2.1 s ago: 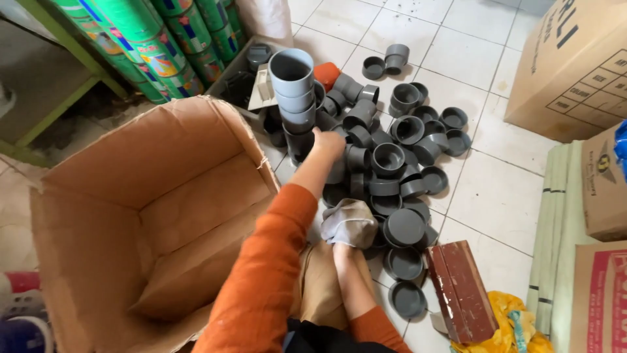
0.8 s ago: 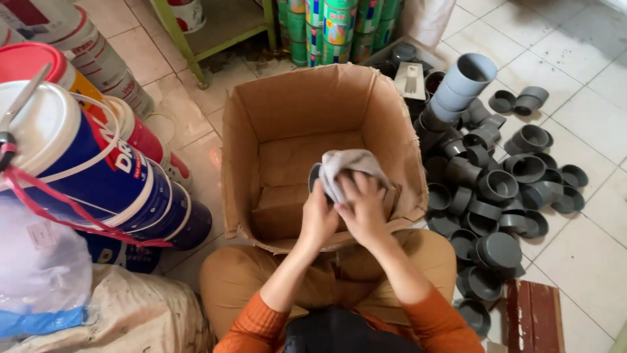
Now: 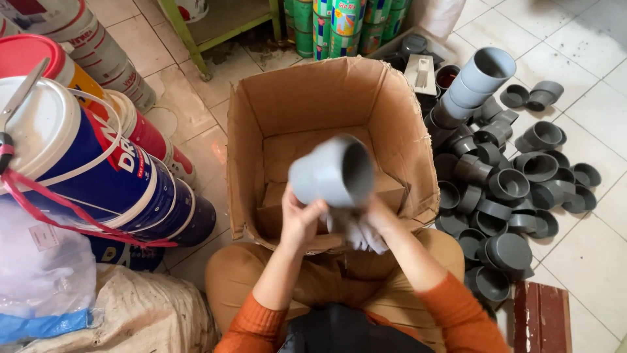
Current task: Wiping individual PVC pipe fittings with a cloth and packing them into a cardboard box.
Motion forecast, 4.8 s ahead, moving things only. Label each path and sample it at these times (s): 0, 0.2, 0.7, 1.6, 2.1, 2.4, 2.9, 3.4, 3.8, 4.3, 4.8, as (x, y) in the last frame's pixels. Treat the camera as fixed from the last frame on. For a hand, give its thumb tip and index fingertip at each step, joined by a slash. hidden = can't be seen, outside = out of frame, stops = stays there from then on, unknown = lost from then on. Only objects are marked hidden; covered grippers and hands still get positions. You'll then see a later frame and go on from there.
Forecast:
light grey cloth: (359, 228) (387, 191) (359, 169) (387, 182) (366, 199) (358, 201) (378, 158) (383, 147) (363, 198) (352, 204) (329, 200)
grey PVC reducer fitting: (331, 174) (315, 173) (332, 185) (356, 193) (344, 202) (343, 215) (353, 181) (346, 191) (338, 184) (336, 162) (333, 163)
left hand: (331, 204)/(316, 182) (287, 174)/(302, 164) (334, 195)/(326, 183) (323, 197)/(348, 193) (331, 167)/(335, 176) (347, 175)/(349, 174) (351, 195)/(340, 167) (345, 221)/(325, 171) (325, 189)/(313, 151) (330, 181)/(310, 145) (333, 169)/(312, 153)
right hand: (379, 167)/(361, 159) (411, 173)/(399, 155) (353, 172)/(363, 159) (386, 186)/(408, 168) (359, 150)/(345, 142) (342, 166)/(334, 158) (396, 134)/(384, 131) (382, 142)/(396, 127) (357, 204)/(357, 179) (356, 176)/(355, 166) (323, 199)/(334, 173)

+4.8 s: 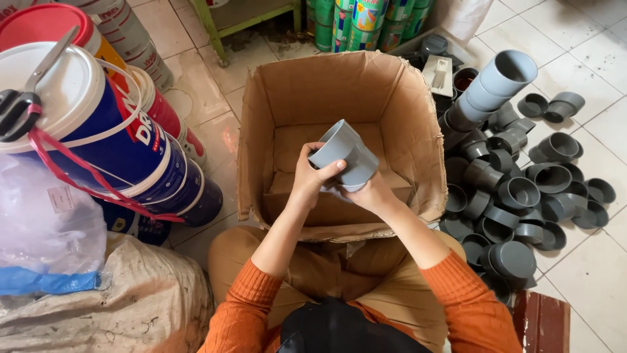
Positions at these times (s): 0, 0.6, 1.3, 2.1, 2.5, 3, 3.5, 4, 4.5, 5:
light grey cloth: (338, 192) (353, 199) (351, 187) (364, 226) (369, 215) (414, 158) (387, 197) (381, 201) (382, 189) (420, 165)
grey PVC reducer fitting: (345, 156) (350, 144) (325, 139) (347, 185) (352, 184) (326, 158) (340, 172) (333, 155) (346, 144) (304, 111)
left hand: (344, 161)/(324, 145) (350, 157)/(336, 134) (349, 155)/(304, 122) (341, 213)/(358, 157) (342, 199)/(366, 163) (323, 170)/(340, 140) (336, 193)/(347, 151) (338, 190)/(335, 126) (332, 177)/(341, 135) (308, 122)/(296, 88)
right hand: (332, 191)/(344, 166) (357, 174)/(361, 156) (368, 188)/(366, 174) (352, 194)/(341, 179) (354, 183)/(346, 174) (427, 145)/(424, 138) (374, 172)/(374, 151) (355, 186)/(356, 168) (367, 160)/(370, 153) (416, 154)/(427, 138)

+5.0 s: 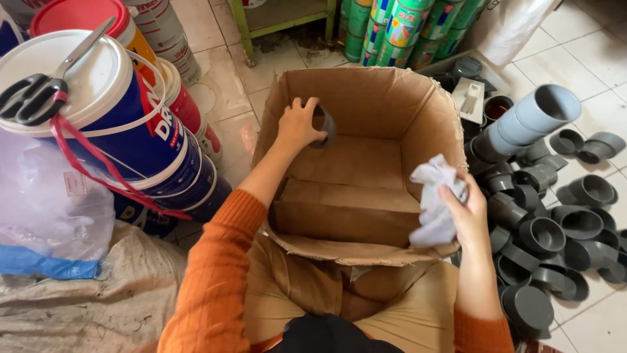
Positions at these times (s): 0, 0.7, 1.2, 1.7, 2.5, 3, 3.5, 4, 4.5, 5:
light grey cloth: (436, 199) (439, 204) (416, 204) (417, 204) (421, 208) (527, 251) (467, 250) (513, 249) (428, 173) (411, 245)
grey PVC reducer fitting: (322, 127) (309, 148) (307, 142) (303, 131) (291, 127) (299, 135) stops
grey PVC reducer fitting: (549, 108) (549, 108) (549, 108) (549, 108) (549, 108) (549, 108) (546, 102) (539, 127) (401, 196) (378, 224)
left hand: (325, 138)/(318, 102) (325, 151)/(301, 137) (310, 154)/(302, 130) (309, 141)/(298, 121) (310, 137)/(305, 125) (472, 134)/(491, 116) (529, 111)/(536, 117) (532, 126)/(528, 107) (413, 208)/(407, 201) (384, 213)/(358, 212)
right hand: (434, 187)/(448, 172) (444, 203)/(454, 186) (416, 216)/(421, 195) (415, 215)/(420, 196) (426, 216)/(430, 197) (564, 271)/(539, 248) (504, 256)/(486, 233) (550, 255)/(531, 232) (436, 186)/(447, 163) (393, 191)/(376, 176)

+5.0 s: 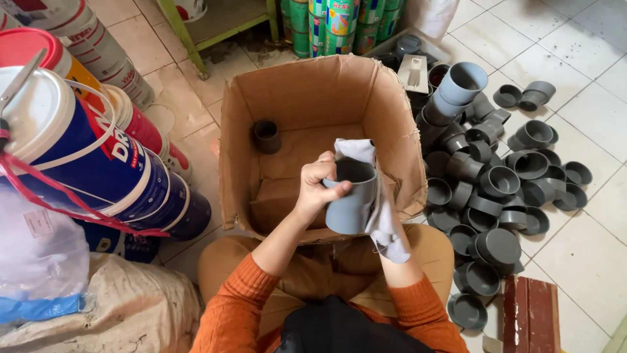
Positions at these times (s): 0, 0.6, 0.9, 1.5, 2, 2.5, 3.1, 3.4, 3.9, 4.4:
light grey cloth: (380, 206) (373, 193) (342, 193) (362, 148) (335, 189) (343, 198) (336, 192) (340, 198) (348, 207) (339, 206)
grey PVC reducer fitting: (351, 196) (348, 160) (324, 157) (321, 174) (314, 173) (321, 174) (322, 178) (329, 169) (320, 180) (323, 172)
left hand: (353, 184)/(331, 189) (333, 161)/(338, 162) (318, 164)/(321, 160) (320, 181)/(320, 170) (311, 164)/(315, 168) (338, 186)/(326, 187) (307, 151)/(316, 161) (329, 173)/(319, 177) (331, 208)/(317, 203) (338, 191)/(320, 185)
right hand: (353, 159)/(338, 152) (330, 186)/(349, 166) (326, 189)/(355, 167) (376, 127)/(390, 117) (328, 196)/(336, 172) (336, 163)/(339, 173) (320, 195)/(341, 192) (336, 177)/(342, 182) (342, 156)/(341, 163) (341, 167)/(347, 178)

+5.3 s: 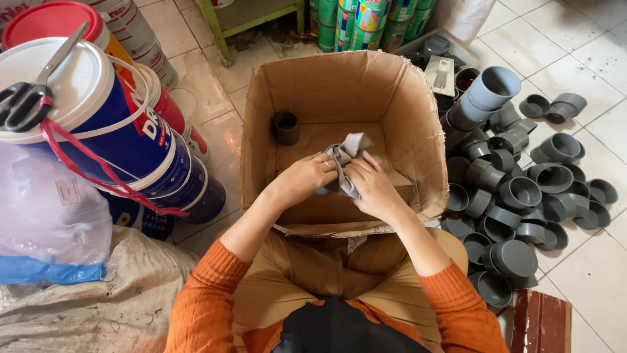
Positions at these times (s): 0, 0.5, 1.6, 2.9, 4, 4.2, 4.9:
light grey cloth: (350, 160) (371, 175) (354, 174) (381, 168) (376, 176) stops
grey PVC reducer fitting: (331, 172) (351, 148) (346, 138) (312, 150) (285, 98) (283, 97) (286, 112)
left hand: (325, 175)/(331, 179) (344, 177)/(310, 141) (327, 142)/(320, 139) (318, 140)/(294, 141) (295, 112)/(278, 79) (294, 110)/(273, 81) (290, 124)/(277, 99)
right hand: (346, 197)/(342, 171) (360, 157)/(372, 151) (334, 176)/(344, 169) (381, 187)/(384, 168) (374, 183)/(382, 168) (374, 184)/(385, 182) (373, 183)/(380, 179)

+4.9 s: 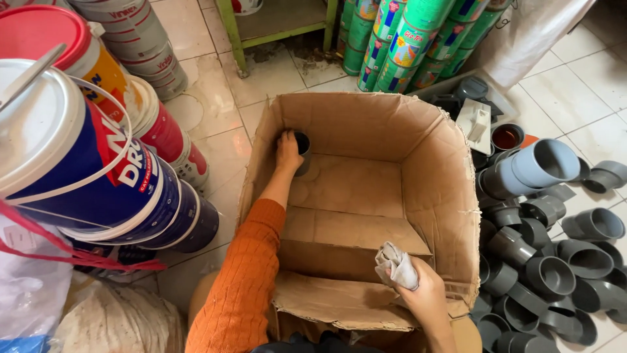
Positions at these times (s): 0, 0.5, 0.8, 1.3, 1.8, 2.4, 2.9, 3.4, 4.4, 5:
light grey cloth: (395, 267) (395, 264) (421, 264) (487, 312) (505, 322) (430, 232) (373, 317) (403, 246) (365, 320) (388, 253)
grey PVC reducer fitting: (548, 163) (548, 163) (548, 163) (541, 156) (565, 156) (394, 217) (377, 287) (375, 247) (372, 296) (350, 222)
left hand: (302, 159)/(291, 130) (302, 161)/(291, 139) (357, 155)/(357, 135) (523, 179)/(554, 166) (541, 179)/(552, 170) (397, 258)/(405, 242) (378, 303)/(358, 285) (390, 277)/(390, 249) (350, 264)/(353, 264) (326, 197)/(332, 211)
right hand: (388, 272)/(397, 264) (386, 268)/(395, 265) (416, 269)/(429, 252) (524, 324)/(518, 297) (543, 332)/(535, 310) (417, 248)/(428, 227) (393, 248)/(386, 234) (392, 250)/(405, 232) (408, 253)/(401, 235) (382, 262)/(394, 239)

